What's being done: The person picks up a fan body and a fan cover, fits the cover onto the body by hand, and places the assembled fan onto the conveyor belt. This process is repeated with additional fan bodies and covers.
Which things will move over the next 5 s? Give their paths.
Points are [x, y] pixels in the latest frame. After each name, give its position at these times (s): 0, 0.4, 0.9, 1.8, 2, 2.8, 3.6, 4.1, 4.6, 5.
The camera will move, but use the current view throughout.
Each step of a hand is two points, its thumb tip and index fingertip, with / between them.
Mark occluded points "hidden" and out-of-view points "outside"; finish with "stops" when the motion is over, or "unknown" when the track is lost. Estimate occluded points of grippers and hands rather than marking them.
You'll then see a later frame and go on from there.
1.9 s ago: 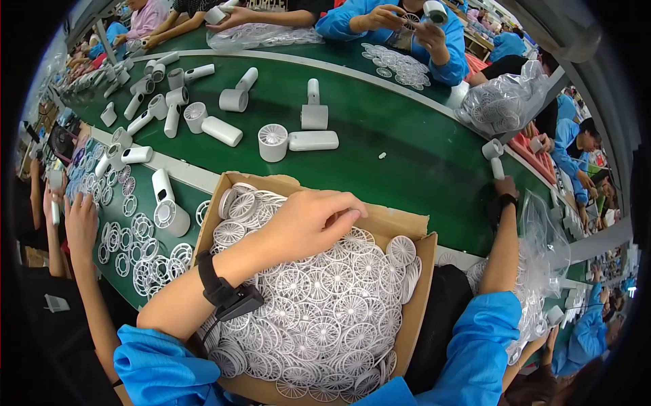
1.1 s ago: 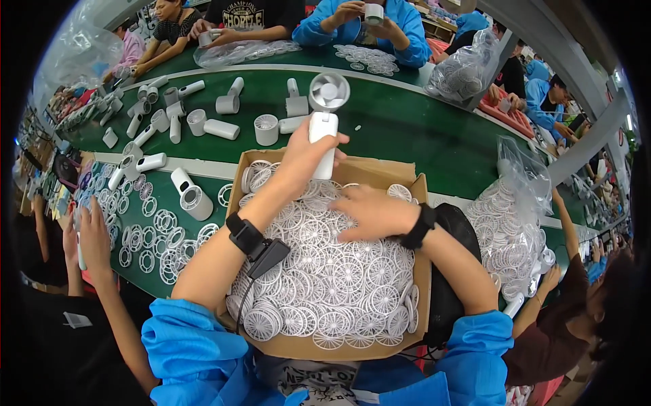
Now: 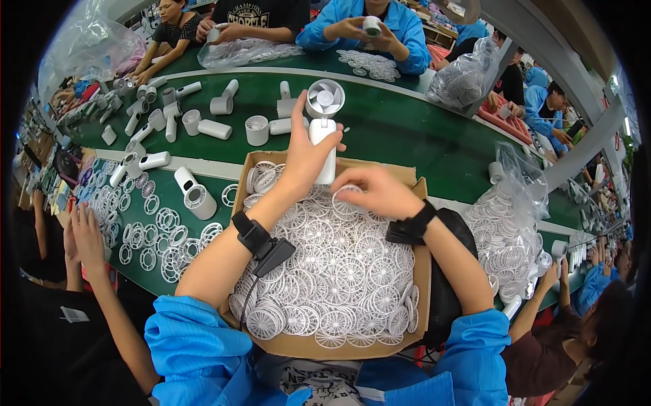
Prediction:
white handheld fan body: [323, 126] [333, 136] [334, 141] [330, 135] [341, 142] [351, 156] [363, 165] [332, 134] [289, 130] [289, 130]
white round spoked fan cover: [348, 199] [366, 145] [373, 146] [363, 146] [368, 133] [363, 133] [377, 150] [304, 120] [318, 129] [318, 129]
white handheld fan body: [496, 173] [496, 173] [496, 173] [496, 173] [496, 173] [496, 173] [496, 173] [496, 173] [462, 162] [370, 135]
left hand: [341, 134]/[305, 94] [356, 143]/[321, 92] [363, 151]/[329, 92] [354, 138]/[315, 87] [355, 141]/[324, 98] [363, 155]/[347, 110] [379, 161]/[373, 120] [347, 140]/[316, 110] [354, 154]/[360, 138] [376, 168]/[370, 150]
right hand: [346, 196]/[336, 189] [373, 141]/[366, 129] [382, 146]/[374, 136] [375, 155]/[356, 135] [366, 156]/[365, 127] [359, 154]/[361, 128] [388, 136]/[374, 127] [441, 118]/[435, 110] [462, 170]/[465, 161] [395, 136]/[389, 135]

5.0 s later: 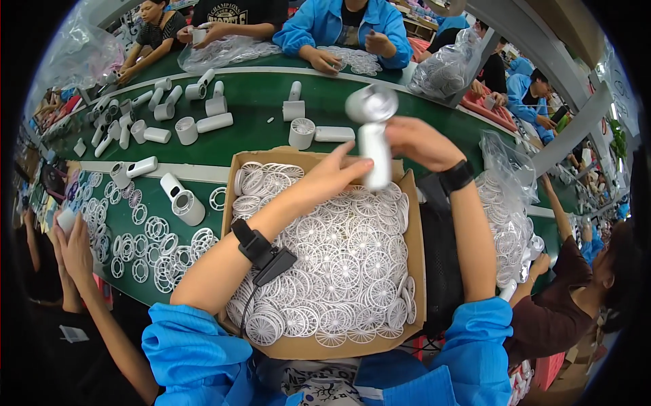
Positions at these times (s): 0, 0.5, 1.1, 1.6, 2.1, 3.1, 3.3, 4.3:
white handheld fan body: [373, 132] [321, 145] [310, 136] [329, 140] [327, 134] [337, 159] [338, 160] [347, 165]
white round spoked fan cover: hidden hidden [334, 197] [346, 148] [361, 139] [352, 136] [354, 137] [359, 148]
left hand: [367, 164]/[359, 145] [334, 138]/[304, 109] [318, 127]/[286, 103] [333, 129]/[308, 95] [349, 144]/[309, 82] [352, 160]/[335, 117] [352, 161]/[336, 116] [358, 153]/[355, 121]
right hand: [384, 131]/[377, 130] [348, 224]/[330, 206] [346, 201]/[330, 195] [357, 145]/[353, 139] [365, 139]/[359, 130] [349, 157]/[353, 133] [349, 157]/[355, 133] [368, 140]/[357, 126]

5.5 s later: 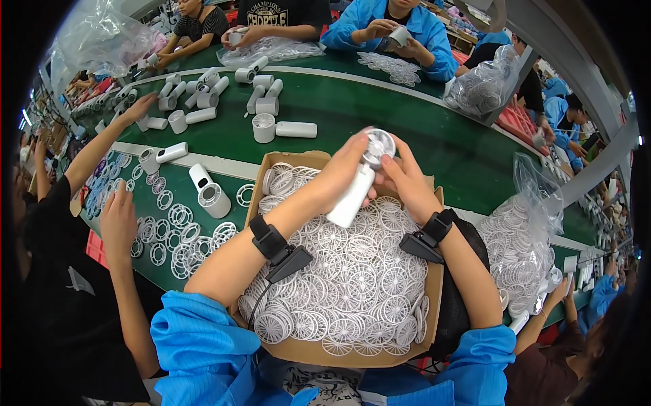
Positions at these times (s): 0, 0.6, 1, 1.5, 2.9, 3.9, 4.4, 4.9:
white handheld fan body: [364, 173] [337, 132] [306, 134] stops
white round spoked fan cover: [376, 146] [310, 127] [293, 132] [271, 140] stops
white round spoked fan cover: hidden hidden hidden hidden hidden hidden [362, 202] [372, 184]
left hand: [368, 141]/[379, 141] [337, 130]/[323, 118] [337, 128]/[340, 119] [368, 170]/[375, 169] [359, 211]/[360, 204] [364, 240]/[355, 217] [369, 212]/[366, 194] [376, 188]/[370, 175]
right hand: [384, 155]/[384, 135] [362, 183]/[358, 170] [357, 212]/[348, 197] [356, 233]/[341, 216] [355, 233]/[360, 214] [361, 250]/[359, 219] [361, 223]/[354, 198] [368, 196]/[364, 176]

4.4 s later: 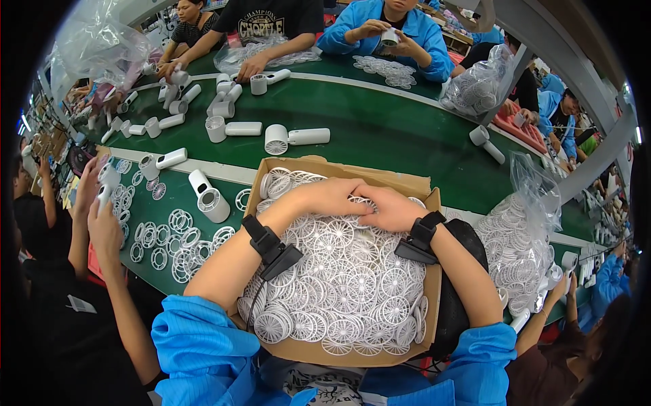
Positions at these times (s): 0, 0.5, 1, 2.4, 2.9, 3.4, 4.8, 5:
white handheld fan body: hidden hidden [505, 174] [505, 174] [505, 174] [505, 174] [393, 127] [335, 147]
white round spoked fan cover: [361, 204] [370, 187] [370, 184] [370, 196] [361, 199] [364, 192] [386, 172] [373, 161]
left hand: [368, 214]/[365, 196] [374, 190]/[368, 177] [375, 175]/[371, 169] [366, 226]/[361, 199] [366, 209]/[362, 196] [373, 200]/[368, 192] [382, 169]/[387, 174] [371, 146]/[382, 148]
right hand: [360, 225]/[353, 201] [366, 198]/[362, 179] [364, 193]/[361, 175] [371, 197]/[365, 195] [370, 196]/[366, 192] [385, 178]/[382, 170] [404, 131]/[397, 133] [370, 159]/[365, 155]

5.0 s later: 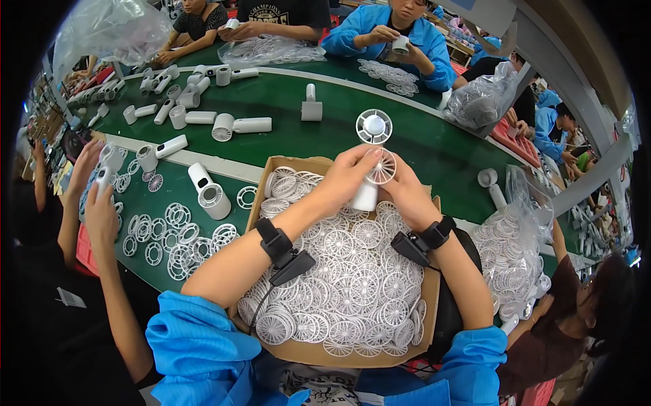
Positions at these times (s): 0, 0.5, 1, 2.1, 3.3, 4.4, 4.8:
white handheld fan body: [370, 157] [357, 149] [356, 148] [359, 163] [375, 172] [391, 185] [386, 166]
white round spoked fan cover: [379, 166] [382, 160] [381, 153] [391, 149] [388, 157] [391, 170] [356, 137]
left hand: [378, 152]/[388, 155] [380, 162]/[375, 155] [379, 161]/[368, 158] [372, 168]/[359, 149] [377, 177]/[376, 120] [393, 174]/[387, 139] [361, 146]/[336, 130]
right hand: [377, 165]/[371, 160] [395, 161]/[395, 154] [378, 173]/[390, 146] [389, 169]/[395, 144] [386, 180]/[387, 157] [404, 158]/[389, 148] [426, 150]/[411, 149]

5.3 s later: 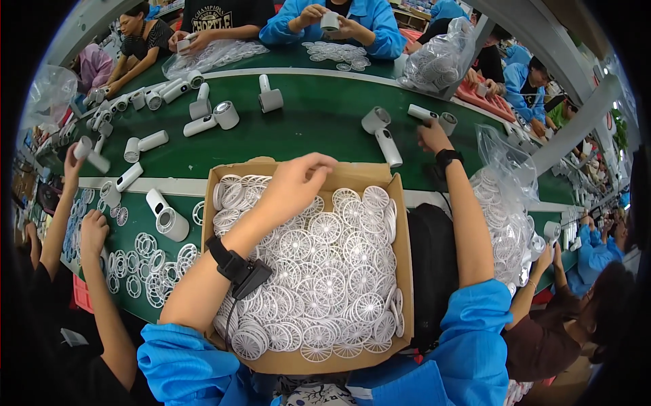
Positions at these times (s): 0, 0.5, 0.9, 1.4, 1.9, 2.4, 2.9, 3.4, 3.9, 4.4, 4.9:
white handheld fan body: [434, 118] [421, 119] [380, 119] [225, 184] [238, 182] [224, 194] [246, 182] [258, 205] [246, 208] [200, 239] [226, 223]
white round spoked fan cover: hidden hidden hidden hidden [333, 146] [337, 150] [322, 147] [322, 148] [324, 148] [332, 147] [329, 160]
left hand: [323, 169]/[329, 162] [336, 185]/[343, 181] [333, 161]/[340, 154] [297, 134]/[282, 120] [307, 141]/[272, 100] [318, 158]/[281, 96] [313, 151]/[271, 108] [322, 174]/[288, 120] [325, 176]/[298, 124] [324, 161]/[319, 119] [334, 174]/[326, 124]
right hand: [418, 121]/[419, 118] [420, 114]/[425, 116] [388, 114]/[387, 105] [318, 219]/[307, 210] [324, 164]/[318, 161] [335, 153]/[330, 139] [326, 164]/[321, 141] [319, 173]/[317, 148] [320, 173]/[319, 148] [333, 158]/[331, 119] [340, 153]/[330, 132]

